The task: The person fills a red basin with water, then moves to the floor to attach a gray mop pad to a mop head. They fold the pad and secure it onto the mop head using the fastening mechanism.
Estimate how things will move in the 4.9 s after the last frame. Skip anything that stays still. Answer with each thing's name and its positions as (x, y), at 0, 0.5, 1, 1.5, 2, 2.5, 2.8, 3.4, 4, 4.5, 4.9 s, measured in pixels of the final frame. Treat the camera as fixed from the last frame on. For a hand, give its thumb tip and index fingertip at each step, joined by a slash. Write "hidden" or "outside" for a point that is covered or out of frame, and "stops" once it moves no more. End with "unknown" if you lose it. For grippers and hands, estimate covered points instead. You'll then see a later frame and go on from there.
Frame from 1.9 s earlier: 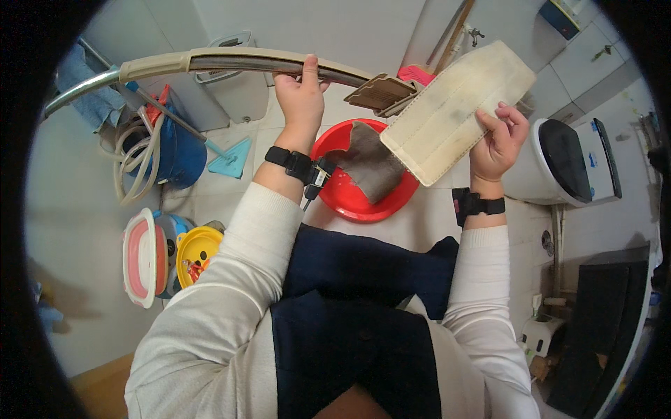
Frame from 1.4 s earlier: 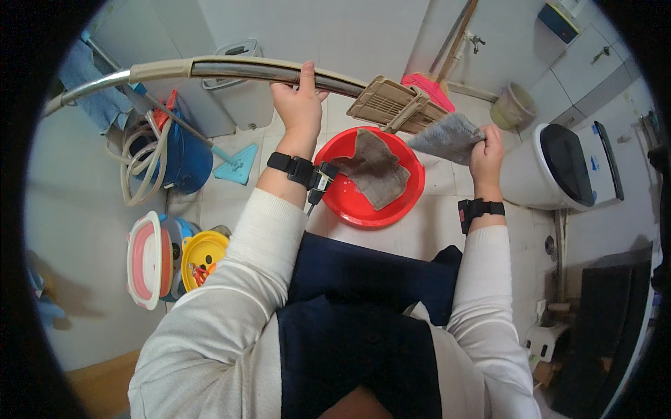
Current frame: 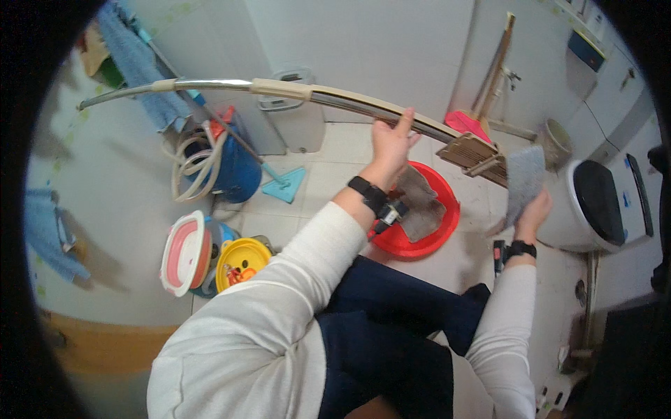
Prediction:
beige flat mop with metal handle: (356, 103) (370, 104) (378, 120) (407, 134) (437, 134) (431, 135) (423, 120) (422, 116) (400, 104) (388, 93) (358, 103)
gray mop pad with cream backing: (523, 182) (452, 184) (486, 152) (502, 146) (490, 139) (477, 151) (457, 150) (473, 134) (428, 137) (412, 130) (402, 119)
left hand: (409, 110)/(408, 109) (427, 103)/(434, 111) (439, 129)/(445, 145) (315, 139)/(313, 120) (323, 125)/(306, 119) (295, 127)/(274, 120) (298, 121)/(276, 113) (278, 115)/(256, 109) (272, 104)/(256, 96) (304, 107)/(280, 102) (317, 118)/(296, 109)
right hand: (541, 189)/(538, 186) (478, 161)/(467, 154) (499, 138)/(476, 122) (520, 149)/(506, 136) (524, 153)/(513, 147) (511, 149)/(534, 153) (495, 139)/(502, 133) (505, 143)/(512, 138) (460, 126)/(472, 119) (462, 111)/(463, 103) (452, 107)/(447, 99)

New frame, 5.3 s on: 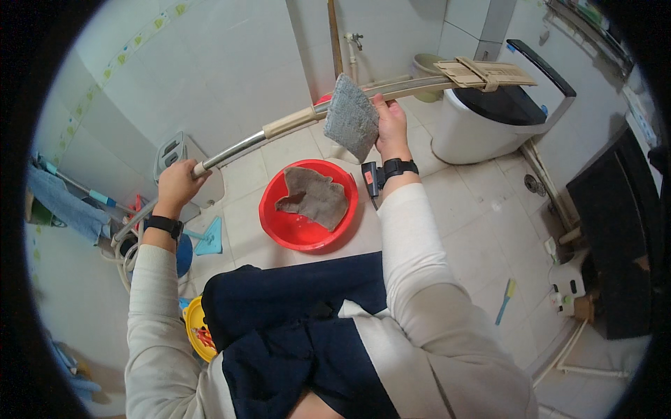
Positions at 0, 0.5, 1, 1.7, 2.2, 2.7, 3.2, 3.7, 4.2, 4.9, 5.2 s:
beige flat mop with metal handle: (312, 114) (294, 119) (282, 98) (235, 68) (231, 37) (235, 29) (246, 43) (257, 55) (170, 113) (152, 155) (150, 150)
gray mop pad with cream backing: (351, 118) (332, 130) (318, 121) (294, 168) (357, 93) (419, 97) (342, 129) (330, 129) (316, 145) (443, 81) (368, 119)
left hand: (207, 173)/(198, 169) (216, 173)/(207, 161) (244, 146)/(261, 149) (197, 54)/(217, 57) outside unknown
right hand: (378, 93)/(369, 91) (358, 98)/(354, 96) (349, 97)/(341, 105) (304, 123)/(307, 122) (385, 81)/(382, 81) (435, 98)/(430, 87) (334, 113)/(343, 96) (324, 110)/(329, 97) (310, 137)/(314, 116) (465, 58)/(460, 54) (375, 105)/(374, 96)

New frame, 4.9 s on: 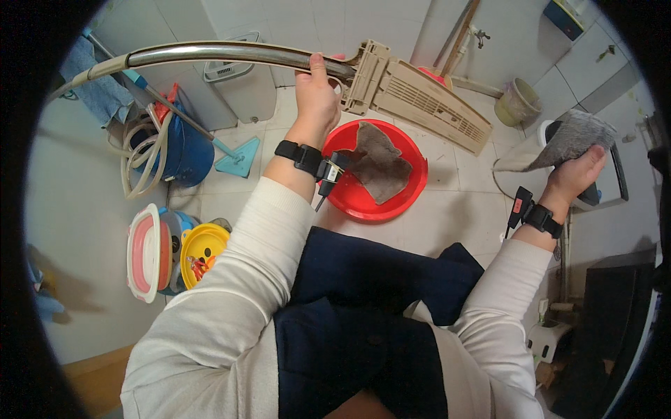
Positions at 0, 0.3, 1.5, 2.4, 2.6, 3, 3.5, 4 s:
beige flat mop with metal handle: (225, 52) (224, 46) (257, 47) (258, 74) (256, 67) (251, 57) (252, 58) (267, 77)
gray mop pad with cream backing: (566, 141) (486, 130) (468, 141) (479, 146) (482, 146) (476, 150) (484, 138) (491, 141)
left hand: (315, 52)/(329, 53) (318, 51)/(330, 53) (346, 66)/(359, 70) (349, 75)/(371, 86) (351, 72)/(376, 82) (348, 69)/(362, 75) (348, 63)/(357, 65) (366, 71)/(361, 75)
right hand: (596, 140)/(591, 129) (499, 121)/(502, 113) (417, 115)/(442, 101) (420, 105)/(437, 95) (422, 106)/(438, 99) (427, 111)/(443, 111) (430, 120)/(433, 109) (434, 124)/(436, 123)

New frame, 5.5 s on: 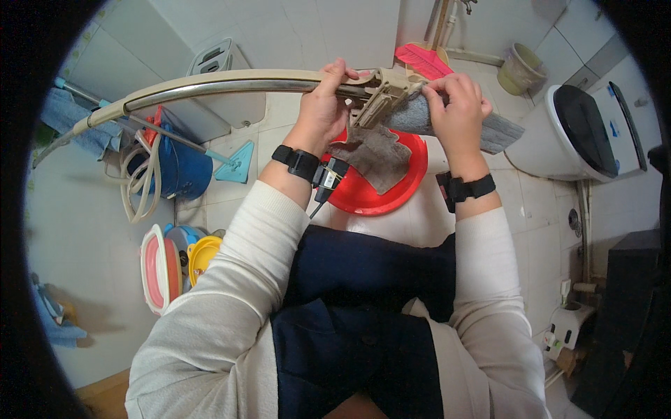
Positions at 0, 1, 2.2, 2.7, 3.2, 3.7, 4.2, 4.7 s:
beige flat mop with metal handle: (225, 83) (240, 90) (227, 91) (231, 82) (229, 86) (220, 92) (238, 96) (238, 99)
gray mop pad with cream backing: (480, 126) (446, 103) (449, 106) (441, 107) (447, 116) (469, 112) (481, 114) (484, 115)
left hand: (339, 62)/(346, 73) (325, 62)/(328, 66) (335, 69)/(326, 72) (349, 67)/(338, 70) (349, 67)/(335, 68) (347, 64)/(333, 65) (349, 66)/(338, 69) (350, 68)/(338, 72)
right hand: (427, 92)/(436, 91) (505, 123)/(515, 130) (504, 118)/(538, 100) (452, 120)/(464, 93) (424, 118)/(427, 105) (431, 120)/(423, 116) (419, 123)/(419, 123) (415, 122)/(413, 122)

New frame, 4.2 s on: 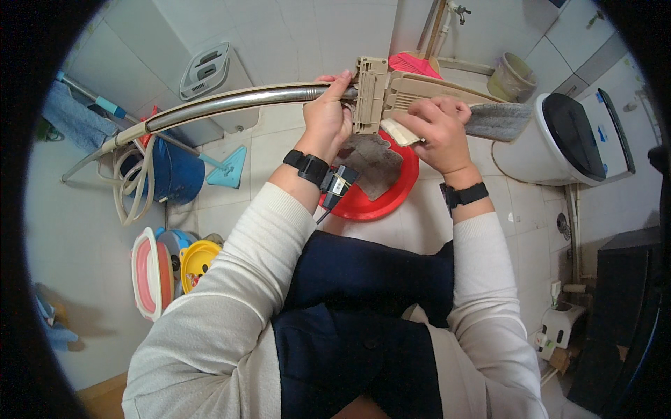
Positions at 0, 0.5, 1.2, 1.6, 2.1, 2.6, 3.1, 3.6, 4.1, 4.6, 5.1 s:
beige flat mop with metal handle: (236, 100) (236, 102) (233, 103) (241, 108) (233, 107) (223, 107) (219, 105) (226, 104) (216, 94) (218, 97) (206, 88)
gray mop pad with cream backing: (472, 120) (475, 122) (476, 125) (477, 128) (479, 123) (475, 115) (475, 104) (477, 125) (445, 114) (438, 118) (478, 118)
left hand: (345, 73)/(334, 76) (346, 75)/(334, 78) (355, 77)/(341, 78) (360, 83)/(346, 85) (363, 79)/(344, 78) (362, 75)/(344, 73) (356, 72)/(337, 71) (362, 81)/(346, 81) (348, 71)/(333, 72) (344, 72)/(328, 73) (330, 75)/(315, 76)
right hand: (412, 130)/(411, 129) (408, 128)/(406, 128) (406, 128)/(411, 130) (409, 123)/(409, 125) (423, 120)/(418, 120) (427, 120)/(424, 116) (416, 119)/(423, 115) (402, 116)/(419, 111) (423, 114)/(440, 111) (411, 122)/(415, 112) (508, 127)/(501, 124)

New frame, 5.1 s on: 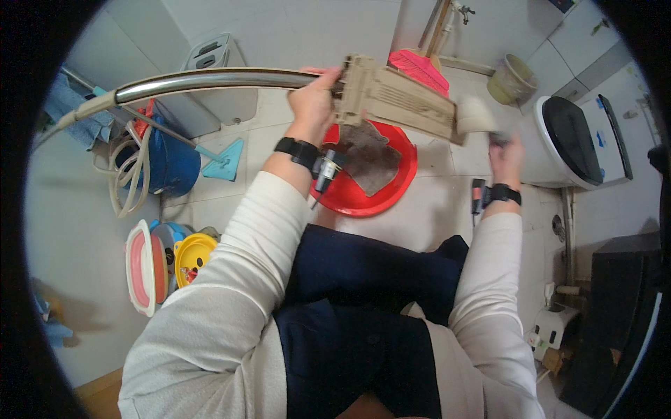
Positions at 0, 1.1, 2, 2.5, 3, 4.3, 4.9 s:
beige flat mop with metal handle: (208, 78) (230, 17) (265, 23) (262, 26) (271, 29) (267, 32) (274, 37)
gray mop pad with cream backing: (480, 118) (448, 129) (385, 157) (395, 142) (384, 143) (389, 141) (378, 143)
left hand: (335, 69)/(319, 69) (337, 47)/(320, 41) (355, 58)/(334, 52) (351, 59)/(333, 54) (366, 67)/(346, 58) (359, 66)/(341, 59) (358, 67)/(340, 61)
right hand: (510, 129)/(502, 125) (475, 95)/(464, 94) (398, 123)/(395, 116) (408, 117)/(406, 110) (393, 108)/(402, 99) (402, 104)/(412, 98) (388, 125)/(379, 110)

